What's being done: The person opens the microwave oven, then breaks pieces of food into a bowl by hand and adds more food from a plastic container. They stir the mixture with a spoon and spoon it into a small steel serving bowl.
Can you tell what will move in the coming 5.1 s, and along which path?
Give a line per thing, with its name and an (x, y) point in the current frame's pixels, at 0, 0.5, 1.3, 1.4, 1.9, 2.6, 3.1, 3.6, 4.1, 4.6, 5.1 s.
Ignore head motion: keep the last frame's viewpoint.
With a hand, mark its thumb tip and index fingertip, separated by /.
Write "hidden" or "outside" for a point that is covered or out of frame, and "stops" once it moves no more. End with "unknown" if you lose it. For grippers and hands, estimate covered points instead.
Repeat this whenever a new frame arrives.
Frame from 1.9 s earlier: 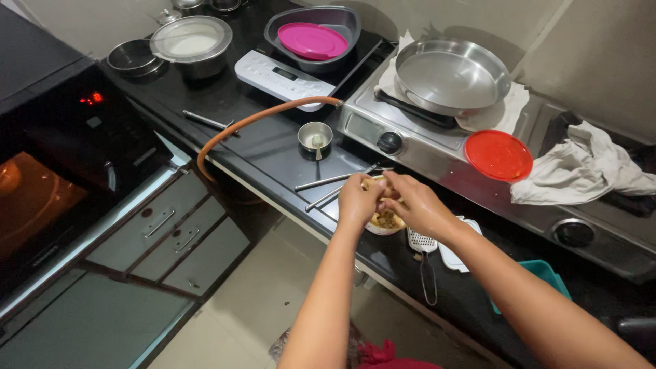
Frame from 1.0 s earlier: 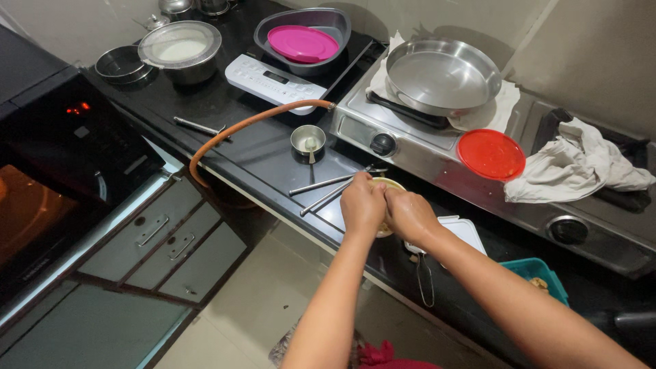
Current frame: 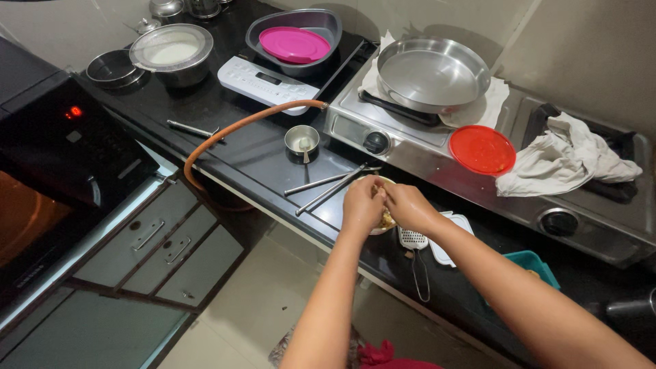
black microwave door: (33, 210) (33, 210) (33, 210) (33, 210) (33, 210) (33, 210) (33, 210) (47, 256) (62, 287) outside outside
left hand: (383, 191)/(380, 184) (370, 188)/(369, 187) (372, 196)/(368, 177) (369, 197)/(365, 169) (376, 196)/(372, 176) (227, 183)/(221, 184) (148, 186)/(125, 187) (153, 171)/(151, 175) (179, 275)/(177, 282) outside (91, 273)/(71, 271)
right hand: (382, 196)/(383, 195) (378, 197)/(385, 201) (385, 197)/(379, 189) (387, 202)/(378, 192) (397, 194)/(386, 180) (286, 175)/(274, 167) (223, 170)/(208, 169) (225, 164)/(211, 166) (205, 176)/(189, 180) (171, 211)/(157, 220) (161, 202)/(154, 202)

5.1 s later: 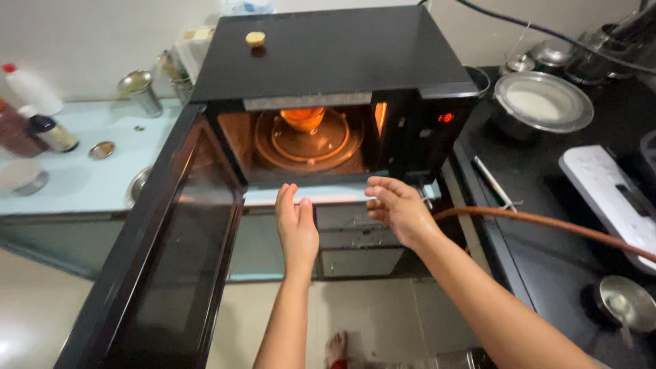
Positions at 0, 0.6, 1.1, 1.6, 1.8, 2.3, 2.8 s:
glass bowl of yellow mixture: (302, 118) (320, 181) (321, 185) (323, 189) (323, 190) (360, 212) (488, 258)
left hand: (304, 198)/(295, 184) (295, 149)/(288, 144) (301, 161)/(294, 157) (308, 172)/(299, 168) (304, 180)/(292, 174) (330, 221)/(323, 206) (447, 247)/(446, 235)
right hand: (377, 189)/(371, 183) (338, 164)/(339, 159) (346, 166)/(346, 159) (349, 173)/(348, 164) (352, 183)/(351, 173) (392, 225)/(395, 211) (521, 286)/(527, 271)

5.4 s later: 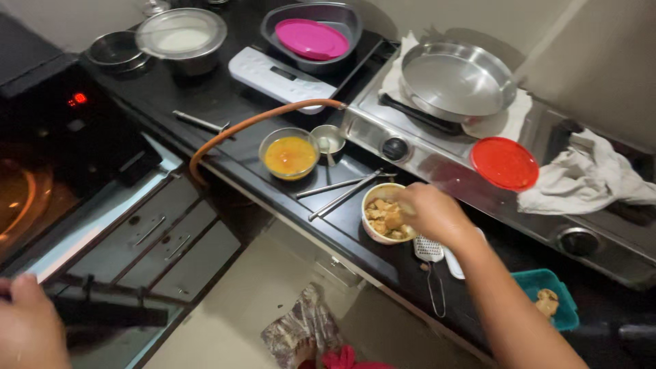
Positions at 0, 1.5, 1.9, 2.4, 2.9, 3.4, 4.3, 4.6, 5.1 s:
black microwave door: (72, 323) (74, 245) stops
left hand: (27, 276)/(14, 289) (322, 150)/(320, 148) (325, 160)/(323, 158) (327, 159)/(324, 160) (327, 160)/(325, 160) (324, 160)/(321, 160) (323, 165)/(323, 167) (317, 163)/(320, 166) (322, 154)/(322, 157)
right hand: (407, 218)/(391, 199) (320, 160)/(323, 155) (327, 168)/(323, 161) (328, 168)/(330, 164) (336, 170)/(335, 166) (332, 169)/(335, 168) (329, 168)/(326, 157) (327, 162)/(328, 157) (323, 166)/(319, 155)

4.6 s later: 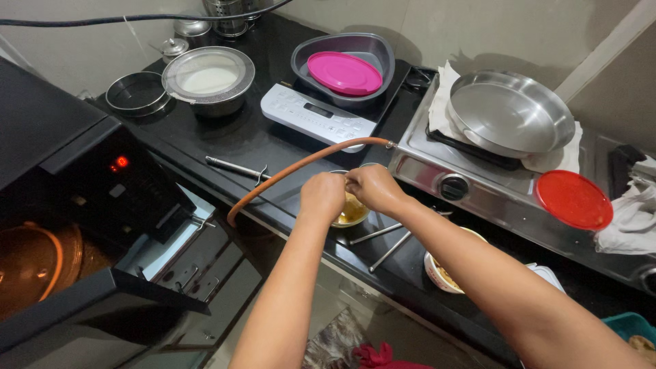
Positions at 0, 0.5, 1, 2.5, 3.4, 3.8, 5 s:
left hand: (336, 188)/(338, 190) (340, 178)/(340, 181) (340, 187)/(341, 187) (341, 177)/(341, 174) (425, 257)/(426, 253) (416, 254)/(423, 239) (322, 187)/(326, 181)
right hand: (347, 187)/(347, 181) (345, 192)/(340, 180) (349, 189)/(349, 188) (356, 179)/(355, 177) (435, 268)/(426, 247) (430, 261)/(429, 248) (338, 191)/(336, 185)

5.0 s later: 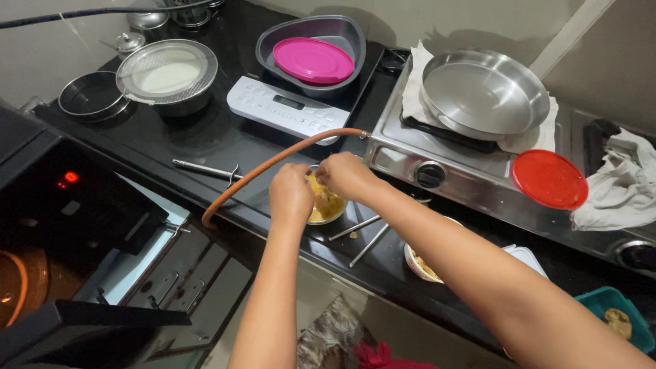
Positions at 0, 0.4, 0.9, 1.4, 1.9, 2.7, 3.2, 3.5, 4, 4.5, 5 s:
large tan lump of jaggery: (617, 323) (617, 323) (617, 323) (617, 323) (572, 313) (400, 185) (323, 172) (322, 171) (315, 168) (318, 176) (319, 176)
left hand: (305, 178)/(309, 171) (351, 229)/(349, 232) (344, 236)/(344, 238) (320, 228)/(319, 227) (324, 183)/(324, 178) (368, 188)/(366, 171) (325, 170)/(320, 158) (328, 173)/(320, 169) (317, 171)/(310, 157) (315, 174)/(317, 160) (312, 173)/(313, 162)
right hand: (322, 181)/(320, 175) (349, 171)/(340, 164) (433, 206)/(428, 198) (477, 244)/(478, 231) (540, 319)/(582, 315) (383, 186)/(382, 164) (330, 178)/(323, 175) (332, 178)/(333, 177) (326, 175)/(321, 171) (328, 177)/(319, 170) (327, 180)/(314, 165)

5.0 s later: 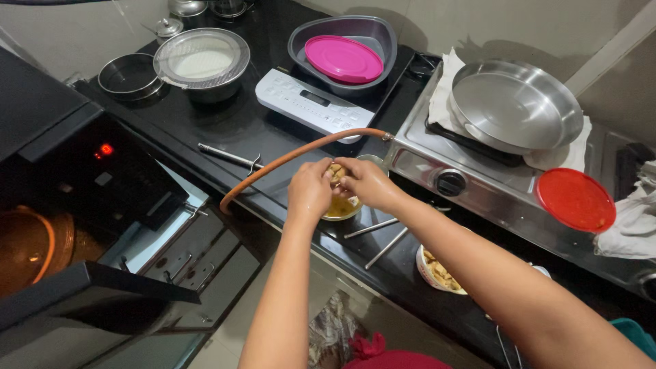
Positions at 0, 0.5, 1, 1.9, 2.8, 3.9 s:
left hand: (328, 171)/(330, 160) (333, 184)/(332, 169) (334, 179)/(331, 168) (328, 181)/(321, 161) (336, 175)/(329, 167) (336, 172)/(330, 166)
right hand: (342, 180)/(331, 164) (337, 177)/(334, 170) (338, 174)/(329, 172) (350, 187)/(336, 170) (339, 179)/(335, 169) (340, 173)/(343, 170)

